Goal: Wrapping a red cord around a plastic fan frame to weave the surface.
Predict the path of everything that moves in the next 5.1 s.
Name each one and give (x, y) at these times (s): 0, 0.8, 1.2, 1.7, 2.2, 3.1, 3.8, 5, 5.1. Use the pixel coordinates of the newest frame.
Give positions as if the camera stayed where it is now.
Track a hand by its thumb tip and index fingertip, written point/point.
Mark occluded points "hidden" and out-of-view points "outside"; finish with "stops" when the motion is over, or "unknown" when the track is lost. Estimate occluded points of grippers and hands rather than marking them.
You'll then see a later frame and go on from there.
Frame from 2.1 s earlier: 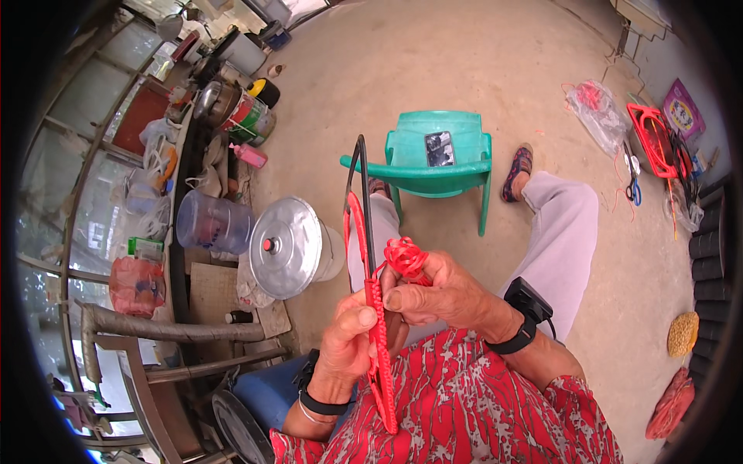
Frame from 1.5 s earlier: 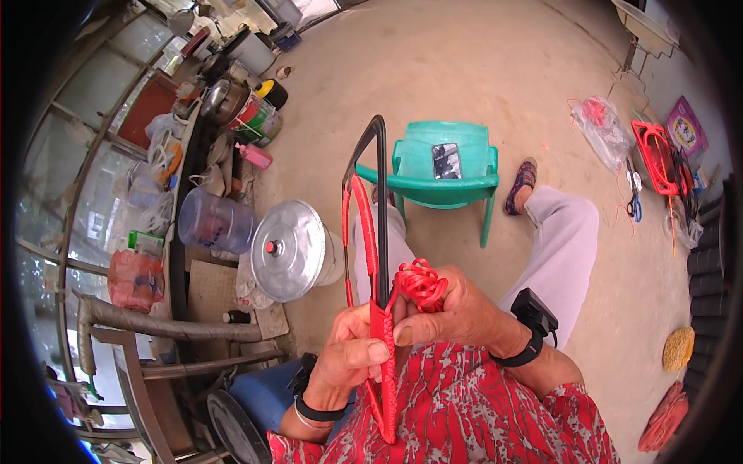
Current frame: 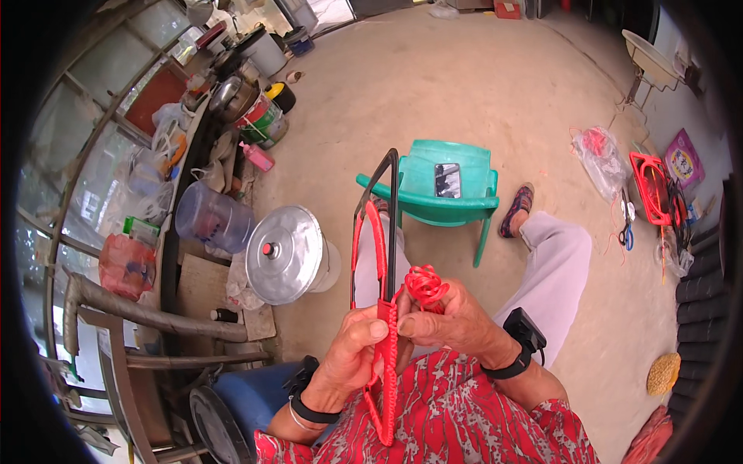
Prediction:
black plastic fan frame partly wrapped in red cord: (387, 309) (387, 304) (391, 299) (392, 306) (396, 309) (387, 309) (375, 306) (380, 289) (380, 289)
bundle of red cord: (426, 287) (427, 283) (429, 275) (440, 307) (441, 310) (433, 309) (419, 311) (403, 292) (404, 292)
left hand: (380, 321)/(396, 333) (384, 313)/(403, 329) (385, 303)/(405, 327) (384, 359)/(411, 325) (399, 364)/(406, 333) (383, 354)/(396, 334) (384, 340)/(394, 325) (378, 298)/(402, 289) (378, 295)/(402, 288)
right hand: (404, 325)/(400, 322) (401, 321)/(405, 317) (404, 317)/(407, 313) (413, 350)/(410, 332) (410, 353)/(414, 334) (403, 345)/(408, 333) (395, 341)/(397, 329) (398, 313)/(397, 304) (400, 311)/(399, 301)

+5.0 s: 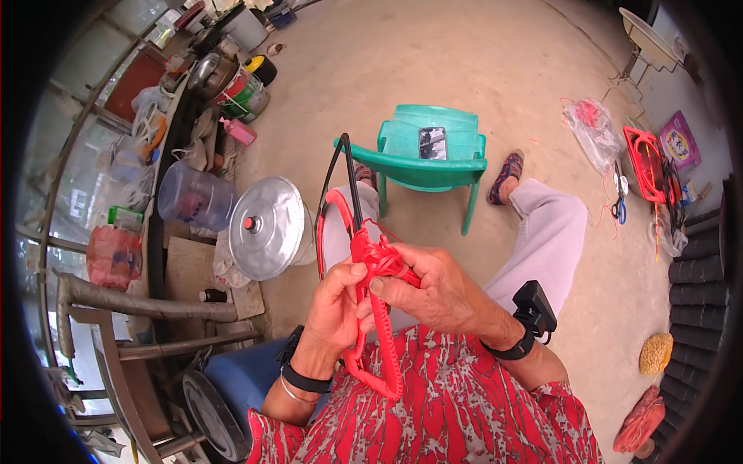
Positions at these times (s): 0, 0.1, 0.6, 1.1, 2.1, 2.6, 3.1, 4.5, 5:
black plastic fan frame partly wrapped in red cord: (359, 258) (359, 258) (341, 259) (342, 253) (389, 285) (393, 273) (402, 262) (317, 243) (331, 244)
bundle of red cord: (383, 260) (384, 260) (382, 288) (381, 321) (440, 273) (438, 257) (454, 229) (651, 221) (687, 290)
left hand: (357, 268)/(383, 257) (357, 264)/(383, 256) (332, 256)/(344, 271) (340, 261)/(347, 275) (412, 303)/(410, 281) (415, 290)/(416, 267) (401, 251)/(407, 238) (302, 221)/(317, 226) (323, 221)/(335, 225)
right hand: (377, 284)/(378, 273) (379, 281)/(379, 270) (368, 316)/(363, 307) (370, 345)/(369, 322) (411, 293)/(422, 285) (413, 273)/(420, 264) (426, 244)/(425, 238) (652, 215)/(641, 217) (682, 284)/(679, 293)

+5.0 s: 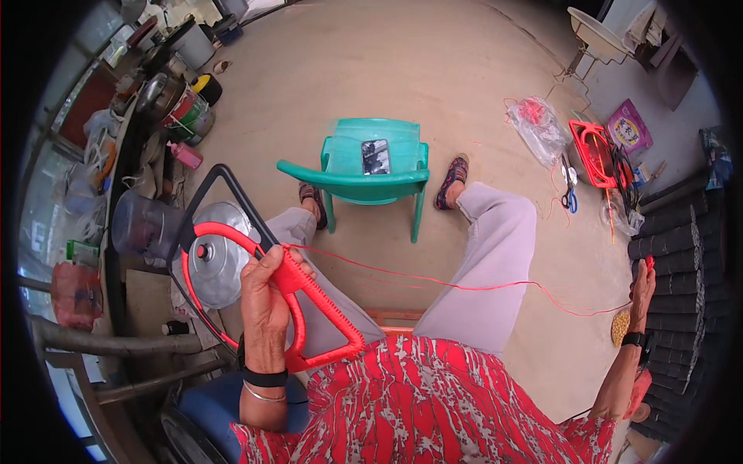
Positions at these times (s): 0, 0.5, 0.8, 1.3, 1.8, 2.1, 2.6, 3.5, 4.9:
black plastic fan frame partly wrapped in red cord: (284, 269) (343, 285) (339, 290) (352, 285) (340, 289) (336, 291) (338, 292) (340, 285) (339, 275)
bundle of red cord: (649, 264) (414, 236) (399, 248) (395, 251) (351, 224) (355, 217) (372, 298) (313, 273) (502, 155)
left hand: (275, 247)/(286, 249) (337, 263)/(354, 264) (340, 268)/(354, 271) (340, 271)/(319, 252) (329, 281)/(331, 276) (312, 283)/(318, 276) (297, 284)/(302, 282) (314, 285)/(319, 283) (310, 277)/(314, 274)
right hand: (642, 260)/(640, 268) (401, 250)/(390, 242) (386, 267)/(388, 279) (378, 282)/(383, 279) (344, 266)/(350, 254) (345, 249)/(349, 239) (386, 299)/(373, 292) (328, 282)/(325, 278) (505, 144)/(488, 159)

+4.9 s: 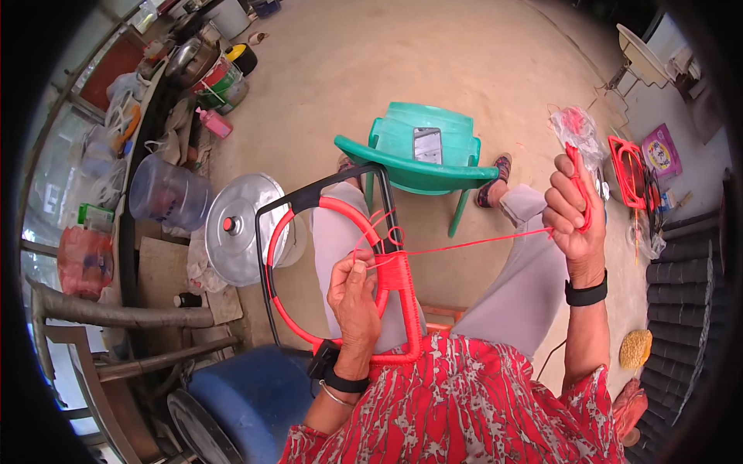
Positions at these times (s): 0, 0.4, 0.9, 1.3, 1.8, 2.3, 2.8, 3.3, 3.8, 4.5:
black plastic fan frame partly wrapped in red cord: (389, 267) (387, 268) (389, 270) (385, 269) (389, 269) (389, 270) (392, 286) (385, 297) (383, 304) (364, 294)
bundle of red cord: (576, 168) (624, 197) (420, 242) (550, 218) (585, 215) (431, 242) (446, 250) (441, 260) (444, 255) (404, 289)
left hand: (358, 266)/(362, 262) (366, 263)/(370, 261) (372, 263)/(374, 252) (367, 258)/(375, 243) (375, 251)/(391, 250) (371, 249)/(397, 249) (378, 265)/(404, 270) (370, 279)/(386, 276) (372, 290)/(388, 284) (362, 290)/(376, 283)
right hand: (578, 158)/(565, 171) (606, 201)/(606, 197) (412, 255)/(407, 248) (537, 227)/(542, 231) (567, 223)/(566, 213) (418, 258)/(418, 267) (435, 272)/(443, 279) (428, 286)/(437, 294) (429, 282)/(438, 288) (394, 319)/(391, 312)

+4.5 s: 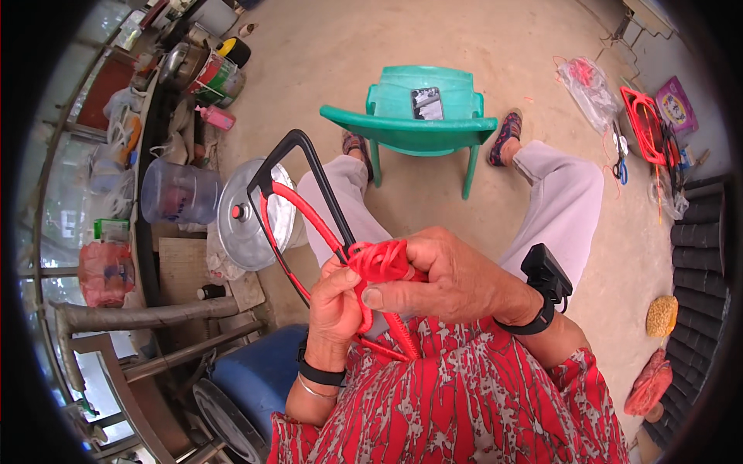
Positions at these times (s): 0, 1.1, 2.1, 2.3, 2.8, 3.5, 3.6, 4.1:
black plastic fan frame partly wrapped in red cord: (354, 269) (383, 278) (404, 266) (414, 272) (416, 275) (423, 260) stops
bundle of red cord: (381, 262) (458, 284) (477, 181) (350, 236) (372, 226) (393, 215) (390, 215) (456, 240)
left hand: (350, 265)/(367, 256) (366, 258)/(389, 260) (387, 246)/(416, 249) (402, 240)/(421, 233) (410, 248)/(403, 230) (411, 244)/(413, 234) (411, 244)/(414, 234) (405, 241)/(407, 228)
right hand: (368, 296)/(371, 288) (439, 311)/(439, 301) (483, 215)/(481, 189) (386, 237)/(364, 217) (397, 242)/(398, 238) (451, 225)/(450, 224) (433, 231)/(423, 227) (456, 250)/(457, 247)

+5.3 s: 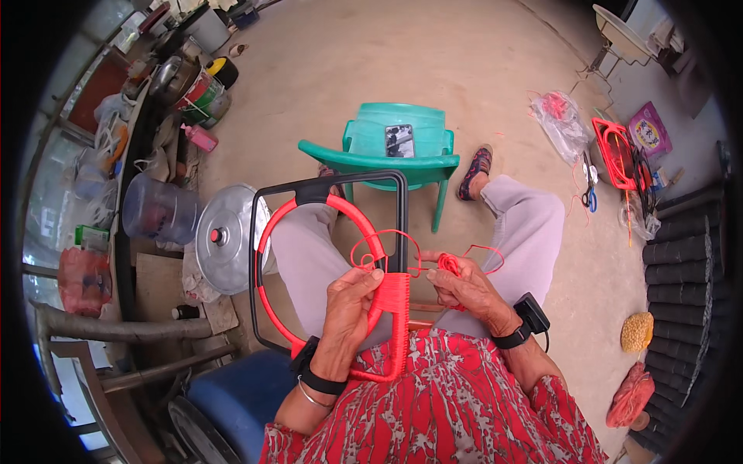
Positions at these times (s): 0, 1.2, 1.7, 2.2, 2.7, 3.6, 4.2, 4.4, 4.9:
black plastic fan frame partly wrapped in red cord: (391, 287) (389, 289) (390, 289) (389, 286) (394, 289) (391, 288) (384, 304) (386, 302) (391, 300)
bundle of red cord: (448, 268) (446, 272) (450, 291) (445, 307) (454, 305) (461, 297) (337, 266) (346, 255) hidden
left hand: (378, 272)/(381, 271) (374, 276)/(378, 266) (386, 285)/(385, 265) (377, 266)/(389, 259) (390, 274)/(398, 276) (375, 271)/(387, 272) (379, 275)/(385, 263) (381, 275)/(386, 258) (384, 272)/(377, 263)
right hand: (432, 275)/(424, 266) (425, 275)/(431, 291) (427, 292)/(436, 303) (418, 313)/(427, 322) (431, 311)/(440, 322) (457, 310)/(453, 293) (356, 268)/(355, 256) (362, 261)/(365, 255) (372, 264)/(374, 254)

